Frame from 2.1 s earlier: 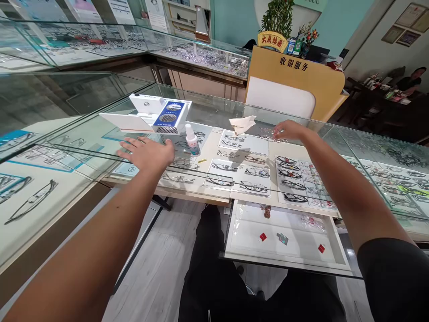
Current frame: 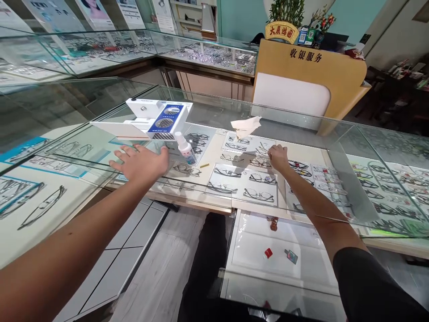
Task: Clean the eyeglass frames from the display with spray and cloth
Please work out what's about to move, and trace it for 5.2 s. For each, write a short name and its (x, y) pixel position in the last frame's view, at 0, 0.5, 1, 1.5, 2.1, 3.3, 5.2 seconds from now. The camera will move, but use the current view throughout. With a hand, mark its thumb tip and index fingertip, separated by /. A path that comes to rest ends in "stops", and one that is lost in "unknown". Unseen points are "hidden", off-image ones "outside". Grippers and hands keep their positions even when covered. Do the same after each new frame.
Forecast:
white drawer with small red trinkets: (282, 255) (282, 255) (282, 255) (282, 255) (282, 255) (295, 262) hidden
left hand: (164, 146)/(134, 146) (163, 146)/(133, 146) (163, 145)/(134, 146) (163, 146)/(134, 146) (164, 146)/(135, 146) (224, 278)/(229, 269) unknown
right hand: (270, 155)/(267, 157) (262, 153)/(262, 156) (262, 150)/(263, 155) (260, 147)/(261, 152) (258, 155)/(256, 153) (324, 282)/(330, 240) (292, 218)/(295, 182)

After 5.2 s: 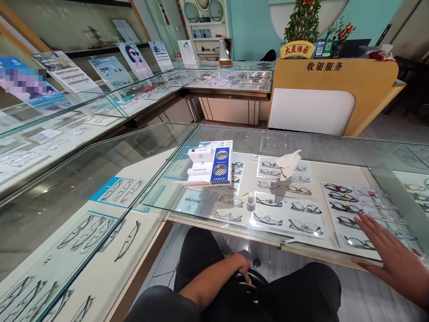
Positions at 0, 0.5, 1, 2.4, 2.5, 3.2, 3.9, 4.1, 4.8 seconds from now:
empty white drawer: (218, 231) (218, 231) (218, 231) (218, 231) (218, 231) (218, 231) (218, 231) (222, 233) (219, 241)
white and blue lens display stand: (209, 165) (211, 166) (196, 162) (123, 168) stops
small spray bottle: (251, 204) (251, 204) (251, 204) (251, 204) (251, 204) (166, 164) stops

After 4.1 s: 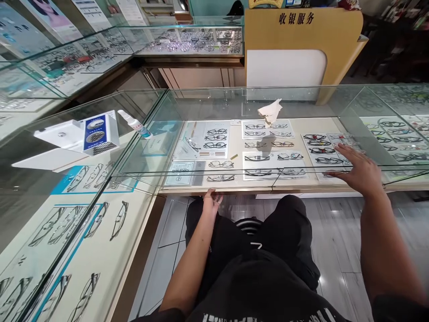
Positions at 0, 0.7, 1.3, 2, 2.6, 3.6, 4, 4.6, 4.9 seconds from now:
empty white drawer: (216, 191) (214, 198) (221, 205) stops
black eyeglass frames: (257, 158) (257, 158) (257, 158) (257, 158) (259, 163) (286, 187) (276, 151) (263, 146) (264, 144)
black eyeglass frames: (257, 173) (257, 173) (257, 173) (257, 173) (259, 170) (288, 199) (278, 162) (265, 155) (266, 153)
left hand: (215, 188)/(212, 191) (212, 210)/(209, 209) (235, 241)/(236, 244) (258, 171)/(260, 165) (258, 168)/(256, 170) (288, 202)/(281, 205) (276, 158)/(266, 163) (264, 154)/(256, 155) (270, 152)/(260, 148)
right hand: (327, 167)/(334, 146) (319, 166)/(320, 141) (310, 107)/(313, 101) (310, 106)/(310, 105) (317, 101)/(312, 100) (303, 111)/(316, 106) stops

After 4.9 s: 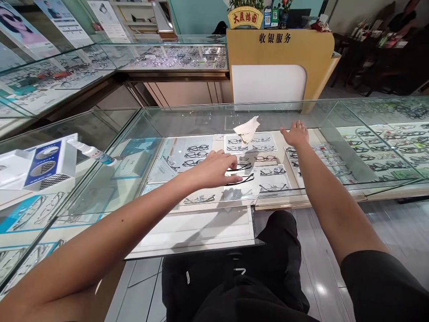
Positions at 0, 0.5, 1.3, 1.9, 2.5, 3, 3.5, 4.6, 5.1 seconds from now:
beige cleaning cloth: (247, 129) (247, 129) (247, 129) (247, 129) (247, 129) (247, 129) (247, 129) (277, 133) (274, 127)
bunch of thin metal eyeglass frames: (237, 145) (237, 145) (237, 145) hidden hidden (247, 155) (238, 200) (245, 151) (240, 143)
right hand: (282, 128)/(295, 122) (282, 127)/(294, 122) (281, 128)/(293, 122) (280, 128)/(292, 123) (280, 128)/(291, 122) (280, 128)/(291, 123) (281, 129)/(292, 123) (276, 126)/(278, 128) (279, 138)/(275, 131)

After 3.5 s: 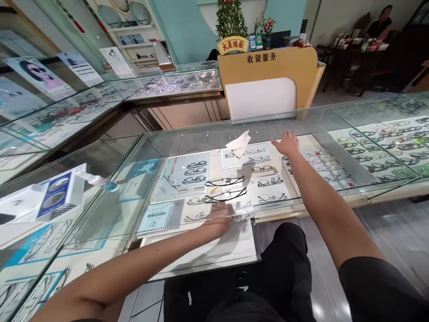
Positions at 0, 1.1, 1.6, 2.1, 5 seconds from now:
beige cleaning cloth: (239, 144) (268, 145) (265, 139) (264, 139) (270, 136)
bunch of thin metal eyeglass frames: (236, 215) (228, 170) (231, 158) (232, 161) (225, 162)
left hand: (236, 220)/(234, 220) (224, 175)/(223, 182) (222, 160)/(223, 167) (225, 165)/(226, 170) (240, 155)/(237, 152)
right hand: (273, 139)/(282, 133) (265, 138)/(268, 140) (271, 148)/(266, 143) (267, 147)/(265, 145) (279, 132)/(275, 130)

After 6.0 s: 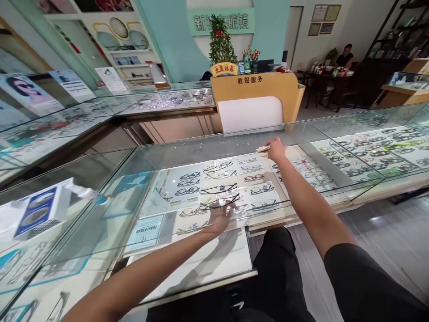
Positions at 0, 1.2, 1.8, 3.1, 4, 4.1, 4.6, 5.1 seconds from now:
beige cleaning cloth: (263, 149) (267, 143) (265, 147) (248, 175) (205, 173) (204, 174) (198, 160) (202, 173)
black eyeglass frames: (219, 189) (219, 189) (219, 189) (223, 191) (182, 162) (181, 160) (176, 133) (186, 142)
thin metal eyeglasses: (233, 209) (222, 149) (219, 156) hidden hidden hidden hidden hidden
left hand: (236, 209)/(235, 206) (216, 156)/(210, 157) (216, 158)/(215, 157) (214, 197)/(212, 200) (173, 160)/(178, 163) (174, 157)/(178, 161) (169, 132)/(173, 135) (174, 140)/(181, 142)
right hand: (269, 151)/(266, 148) (275, 131)/(268, 131) (273, 136)/(268, 132) (236, 138)/(246, 153) (195, 162)/(196, 150) (196, 163)/(196, 152) (185, 146)/(193, 142) (199, 157)/(193, 153)

